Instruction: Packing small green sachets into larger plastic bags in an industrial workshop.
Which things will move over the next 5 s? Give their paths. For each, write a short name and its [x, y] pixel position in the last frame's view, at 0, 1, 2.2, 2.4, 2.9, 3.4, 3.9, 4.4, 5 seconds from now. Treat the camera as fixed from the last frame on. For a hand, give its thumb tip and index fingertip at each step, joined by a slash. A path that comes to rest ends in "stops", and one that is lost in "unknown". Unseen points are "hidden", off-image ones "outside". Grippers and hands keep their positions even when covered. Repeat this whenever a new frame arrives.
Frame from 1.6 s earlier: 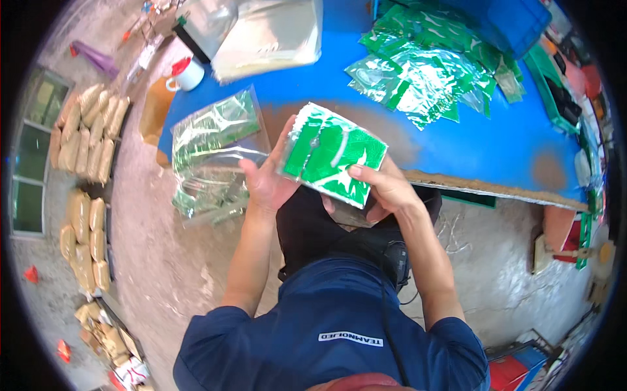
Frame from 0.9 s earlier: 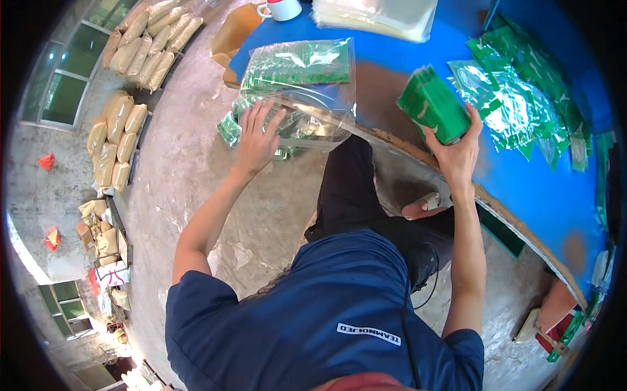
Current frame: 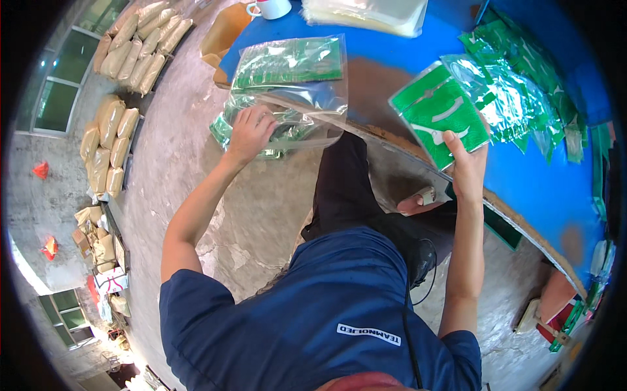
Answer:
large clear plastic bag: [292, 88] [328, 71] [322, 81] [337, 81] [361, 81] [375, 93] [379, 95] [381, 99] [395, 129]
stack of green sachets: [440, 114] [395, 102] [311, 70] [316, 60] [339, 74] [350, 71] [364, 73] [367, 75] [392, 97]
left hand: [273, 123]/[274, 115] [363, 58]/[355, 55] [327, 52]/[317, 41] [268, 50]/[272, 46] [298, 52]/[305, 42] [332, 75]/[336, 40] [333, 87]/[335, 48] [331, 95]/[331, 51] [381, 112]/[392, 73]
right hand: [446, 131]/[470, 109] [410, 103]/[421, 89] [355, 60]/[345, 51] [325, 61]/[333, 65] [357, 64]/[384, 67] [351, 99]/[390, 82] [410, 82]/[406, 81] [359, 109]/[353, 114] [473, 141]/[464, 142]

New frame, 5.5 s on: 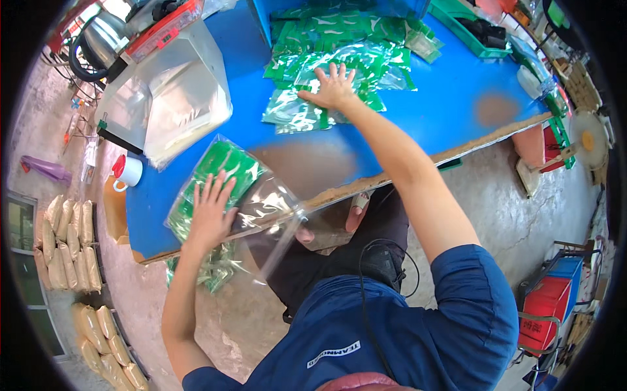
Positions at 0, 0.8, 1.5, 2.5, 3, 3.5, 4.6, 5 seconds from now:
large clear plastic bag: [235, 203] [184, 206] stops
stack of green sachets: [223, 176] [181, 184] stops
left hand: [231, 209]/[231, 179] [288, 218]/[300, 216] [306, 214]/[306, 207] [285, 223]/[289, 215] [288, 222]/[291, 213] [292, 225]/[296, 213] [287, 230]/[287, 215] [289, 226]/[287, 211]
right hand: [299, 96]/[319, 67] [314, 216]/[311, 179] [321, 189]/[329, 175] [316, 139]/[324, 118] [314, 131]/[324, 106] [300, 193]/[295, 182] [300, 129]/[313, 111] [284, 125]/[291, 107]

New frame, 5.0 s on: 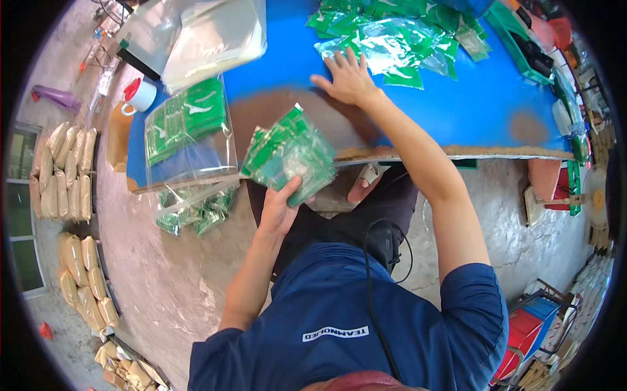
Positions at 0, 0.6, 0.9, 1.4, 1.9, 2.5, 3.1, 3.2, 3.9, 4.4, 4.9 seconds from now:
stack of green sachets: [289, 156] [283, 166] [297, 159] [297, 162] [307, 160] [277, 174] [293, 175] [285, 177] [284, 182] [289, 169] [277, 168]
left hand: [295, 180]/[295, 165] [288, 186]/[289, 169] [303, 183]/[303, 166] [306, 180]/[306, 165] [316, 182]/[316, 165] [284, 199]/[286, 177] [291, 207]/[293, 183] [287, 209]/[293, 184] [280, 215]/[286, 191] [289, 194]/[293, 176] [277, 205]/[281, 182]
right hand: [312, 77]/[322, 61] [333, 110]/[344, 91] [331, 66]/[340, 52] [378, 165]/[373, 146] [370, 136]/[375, 126] [306, 94]/[319, 97] [355, 172]/[354, 137] [354, 159]/[356, 140] [345, 96]/[352, 88] [326, 141]/[327, 128] [309, 92]/[318, 71]

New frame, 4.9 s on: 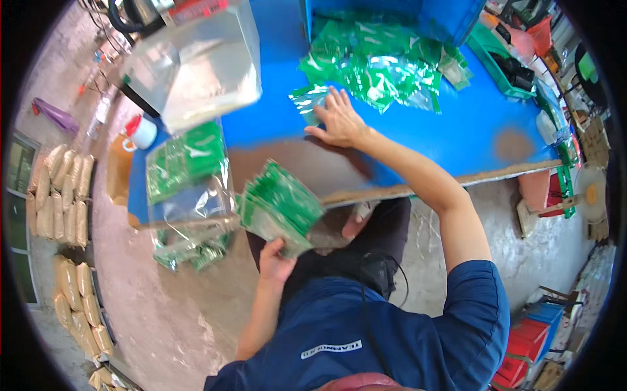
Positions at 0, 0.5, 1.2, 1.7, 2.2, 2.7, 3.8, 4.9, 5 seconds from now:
stack of green sachets: [279, 205] [287, 207] [293, 202] [278, 207] [285, 211] [287, 199] [288, 205] [275, 216] [266, 218]
left hand: [280, 241]/[283, 218] [289, 235]/[288, 215] [292, 232]/[300, 214] [278, 241]/[281, 218] [283, 246]/[286, 222] [287, 227]/[300, 202] [276, 239]/[284, 216] [271, 249]/[280, 227] [264, 251]/[271, 228]
right hand: [310, 132]/[318, 111] [357, 113]/[368, 80] [343, 114]/[346, 113] [332, 189]/[317, 183] [360, 139]/[359, 125] [356, 170]/[345, 166] [318, 188]/[318, 200] [327, 135]/[341, 127] [318, 162]/[324, 153]

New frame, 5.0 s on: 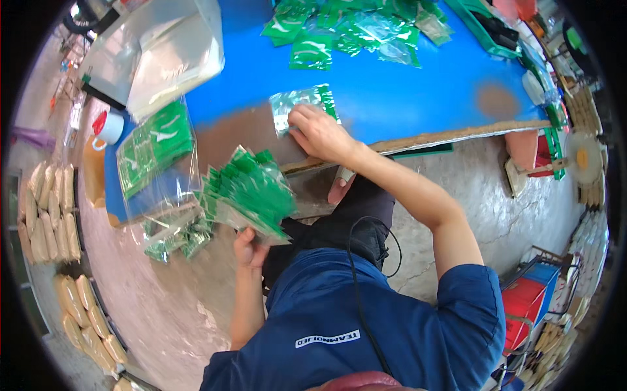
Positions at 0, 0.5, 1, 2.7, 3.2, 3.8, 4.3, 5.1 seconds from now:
stack of green sachets: [247, 194] [259, 183] [260, 179] [260, 125] [281, 96] [267, 122] [280, 169] [272, 199]
left hand: [248, 229]/[253, 204] [260, 214]/[259, 190] [247, 221]/[256, 193] [277, 154]/[264, 125] [285, 132]/[271, 111] [269, 146]/[249, 117] [235, 167]/[223, 140] [139, 211]/[133, 195]
right hand: [294, 128]/[300, 118] [305, 99]/[309, 62] [309, 145]/[305, 137] [275, 162]/[276, 107] [280, 114]/[282, 99] [278, 152]/[264, 74] [278, 183]/[272, 149] [273, 184]/[260, 164]

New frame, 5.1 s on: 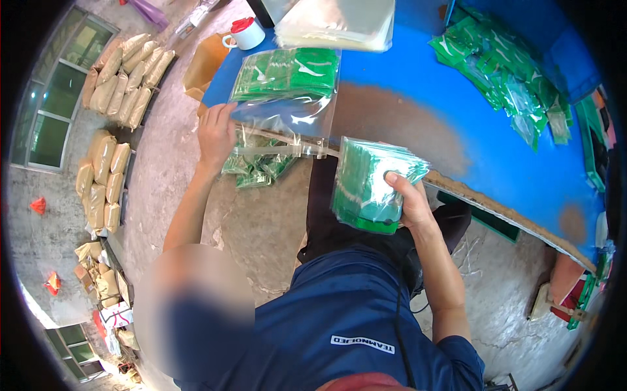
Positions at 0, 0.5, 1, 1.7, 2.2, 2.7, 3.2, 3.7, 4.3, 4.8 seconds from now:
large clear plastic bag: [284, 98] [299, 103] [329, 105] [372, 128] [385, 133] [381, 133] [382, 135] [392, 138] [362, 136] [313, 112]
stack of green sachets: [304, 72] [311, 70] [365, 83] hidden hidden hidden hidden hidden hidden hidden
stack of green sachets: [375, 184] [321, 151] [325, 129] [358, 109] [369, 109] [369, 110] [363, 110] [377, 114] [356, 110] [300, 90]
left hand: [234, 121]/[238, 103] [311, 100]/[309, 93] [378, 95]/[378, 90] [350, 58]/[348, 47] [347, 108]/[343, 77] [362, 86]/[365, 65] [361, 96]/[371, 66] [383, 109]/[390, 67] [365, 132]/[380, 93] [446, 70]/[438, 45]
right hand: [389, 171]/[379, 148] [325, 134]/[320, 129] [323, 88]/[317, 84] [391, 99]/[374, 93] [392, 119]/[384, 134] [429, 119]/[416, 129] [414, 99]/[411, 115] [420, 200]/[410, 197] [509, 100]/[530, 99] [476, 110]/[500, 102]

